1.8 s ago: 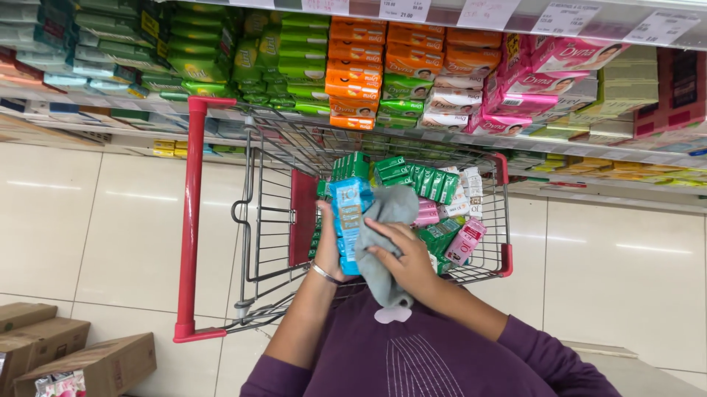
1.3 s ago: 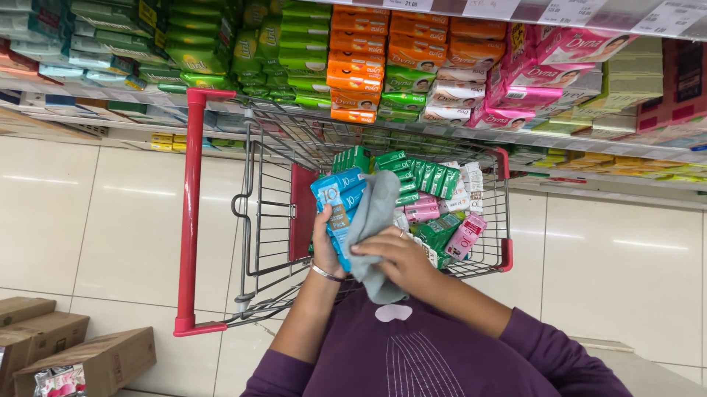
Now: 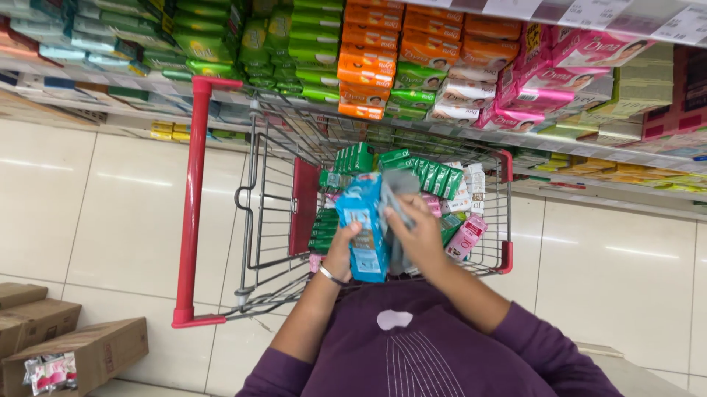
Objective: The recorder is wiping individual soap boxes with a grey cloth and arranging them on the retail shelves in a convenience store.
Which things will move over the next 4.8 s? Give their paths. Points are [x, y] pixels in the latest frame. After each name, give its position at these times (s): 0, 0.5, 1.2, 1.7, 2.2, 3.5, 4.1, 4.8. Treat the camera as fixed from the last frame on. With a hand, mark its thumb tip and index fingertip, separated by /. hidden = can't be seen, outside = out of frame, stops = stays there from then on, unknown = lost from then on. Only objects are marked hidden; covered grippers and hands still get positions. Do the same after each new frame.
blue Jo soap multipack: [363, 227] [374, 233] [343, 219] [349, 207] [361, 221] [377, 203] [388, 206] [600, 85]
grey cloth: [399, 215] [398, 213] [386, 253] [388, 222] [382, 215] [393, 223] [401, 245] [388, 225]
left hand: [357, 224]/[368, 210] [379, 244]/[367, 190] [308, 201]/[344, 189] [323, 192]/[351, 185] [341, 199]/[351, 183] [387, 228]/[360, 188] [391, 238]/[390, 200] [540, 196]/[606, 147]
right hand: [388, 213]/[387, 197] [389, 205]/[386, 198] [381, 229]/[375, 223] [382, 232]/[384, 203] [384, 198]/[385, 174] [407, 202]/[393, 181] [396, 228]/[411, 187] [560, 176]/[657, 115]

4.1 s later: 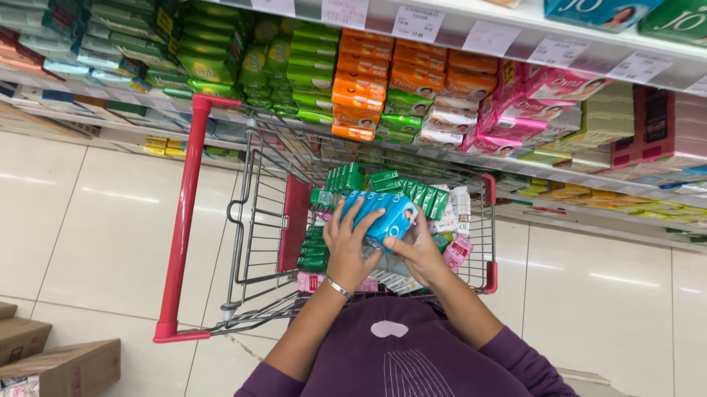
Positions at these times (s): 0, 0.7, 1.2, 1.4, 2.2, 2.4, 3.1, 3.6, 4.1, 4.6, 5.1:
blue Jo soap multipack: [379, 217] [565, 107] outside outside outside outside hidden hidden hidden hidden hidden
grey cloth: [392, 259] [379, 236] stops
green Jo soap multipack: [314, 247] [314, 247] [314, 247] [314, 247] [314, 247] [314, 247] [314, 247] [326, 239] [324, 247] [326, 242] [315, 218]
left hand: [381, 249]/[381, 212] [518, 207]/[572, 162] [569, 30]/outside outside [534, 18]/outside [532, 63]/outside [327, 204]/[318, 180] [329, 256]/[320, 254] [323, 256]/[321, 259] [317, 249]/[321, 257] [313, 227]/[317, 227]
right hand: [386, 240]/[402, 200] [535, 189]/[619, 137] [587, 40]/outside outside [587, 14]/outside [543, 61]/outside [336, 205]/[326, 181] [335, 258]/[333, 242] [333, 261]/[336, 267] [330, 246]/[330, 250] [329, 235]/[335, 234]

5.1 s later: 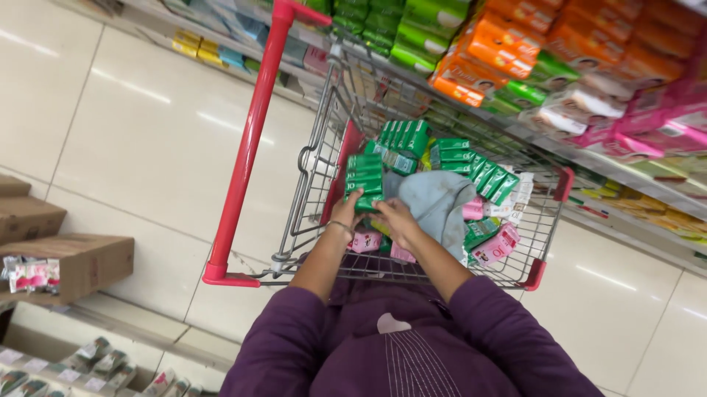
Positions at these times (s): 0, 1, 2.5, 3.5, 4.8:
green Jo soap multipack: [365, 182] [385, 177] [395, 199] [424, 199] [421, 207]
left hand: [360, 191]/[361, 191] [366, 152]/[365, 135] [397, 190]/[408, 191] [411, 181]/[424, 175] [394, 182]/[428, 186]
right hand: [376, 204]/[379, 203] [398, 162]/[391, 162] [426, 203]/[431, 198] [431, 237]/[436, 206] [442, 217]/[440, 204]

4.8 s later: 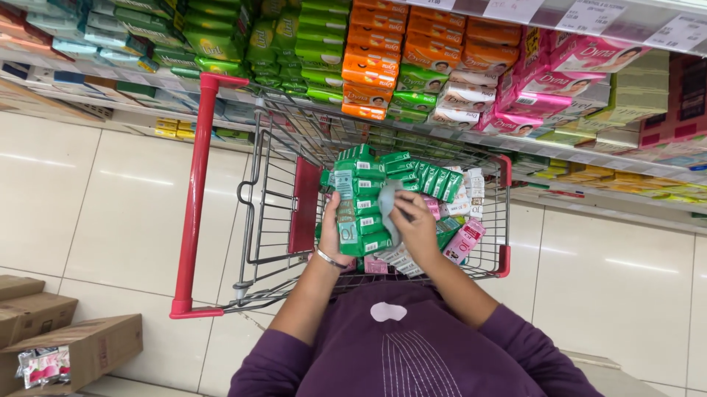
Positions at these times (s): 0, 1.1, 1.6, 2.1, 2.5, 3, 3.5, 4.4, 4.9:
grey cloth: [389, 210] [394, 167] [387, 205] [386, 195] [385, 176] [399, 186] [414, 190] [417, 174] [403, 232]
green Jo soap multipack: [360, 207] [371, 221] [372, 248] [358, 210] [367, 206] [375, 208] [392, 210] [384, 209] [377, 210]
left hand: [335, 192]/[368, 190] [362, 208]/[379, 205] [351, 231]/[384, 229] [332, 195]/[361, 191] [343, 199]/[352, 172] [362, 194]/[350, 164] [380, 192]/[369, 165] [349, 177]/[399, 184] [346, 178]/[382, 174]
right hand: [390, 215]/[386, 204] [376, 207]/[373, 200] [392, 190]/[374, 190] [390, 208]/[387, 181] [388, 186]/[392, 154] [396, 195]/[400, 169] [412, 202]/[415, 179] [426, 216]/[419, 199] [407, 257]/[395, 239]

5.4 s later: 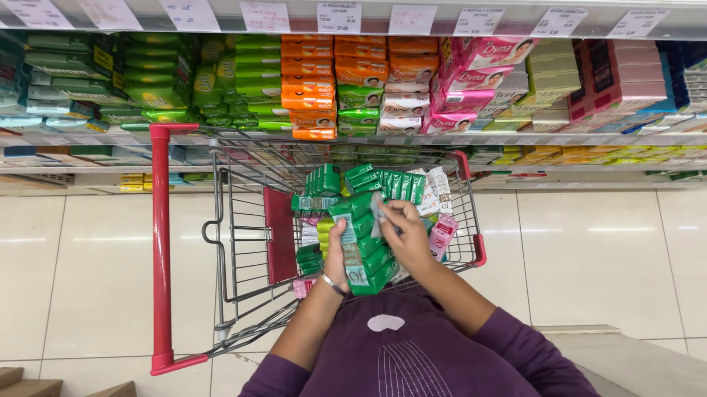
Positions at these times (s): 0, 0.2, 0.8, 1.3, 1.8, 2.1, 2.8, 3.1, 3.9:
grey cloth: [379, 214] [372, 217] [363, 214] [383, 222] [381, 222] [389, 224] [371, 212] [365, 214] [364, 207]
green Jo soap multipack: [362, 243] [361, 244] [361, 267] [363, 248] [365, 249] [362, 241] [356, 228] [345, 230] [351, 237]
left hand: [341, 221]/[374, 221] [346, 224]/[375, 223] [364, 249]/[372, 222] [377, 234]/[347, 201] [375, 231]/[348, 203] [349, 211]/[365, 213] [325, 210]/[354, 204] [326, 210]/[352, 208] [325, 214]/[353, 213]
right hand: [381, 228]/[373, 213] [371, 236]/[364, 213] [391, 231]/[365, 220] [379, 230]/[370, 210] [387, 233]/[368, 223] [381, 222]/[376, 196] [371, 220]/[366, 207] [377, 229]/[370, 217] [361, 213]/[354, 193]

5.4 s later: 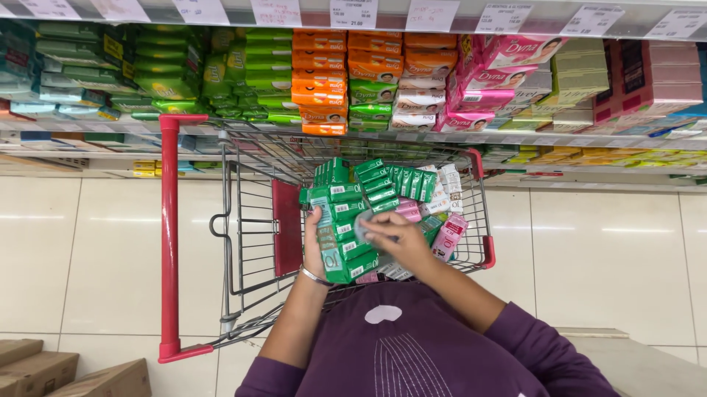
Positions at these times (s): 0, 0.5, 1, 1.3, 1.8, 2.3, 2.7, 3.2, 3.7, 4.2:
grey cloth: [367, 228] [371, 238] [367, 186] [374, 197] [379, 200] [378, 204] [371, 211] [376, 241] [371, 274] [374, 275]
green Jo soap multipack: [342, 233] [340, 229] [362, 248] [360, 242] [357, 245] [359, 245] [345, 235] [340, 225] [358, 223] [360, 226]
left hand: [316, 207]/[352, 202] [317, 203]/[349, 199] [342, 223]/[371, 222] [330, 215]/[366, 216] [309, 223]/[356, 221] [342, 223]/[364, 220] [323, 217]/[345, 213] [318, 206]/[341, 202] [337, 218]/[352, 209] [342, 218]/[328, 209]
right hand: [368, 243]/[360, 227] [364, 268]/[353, 253] [378, 214]/[375, 194] [375, 211]/[371, 192] [378, 211]/[374, 193] [379, 207]/[373, 191] [372, 234]/[362, 216] [377, 240]/[372, 218] [368, 242]/[372, 218] [363, 250]/[370, 210]

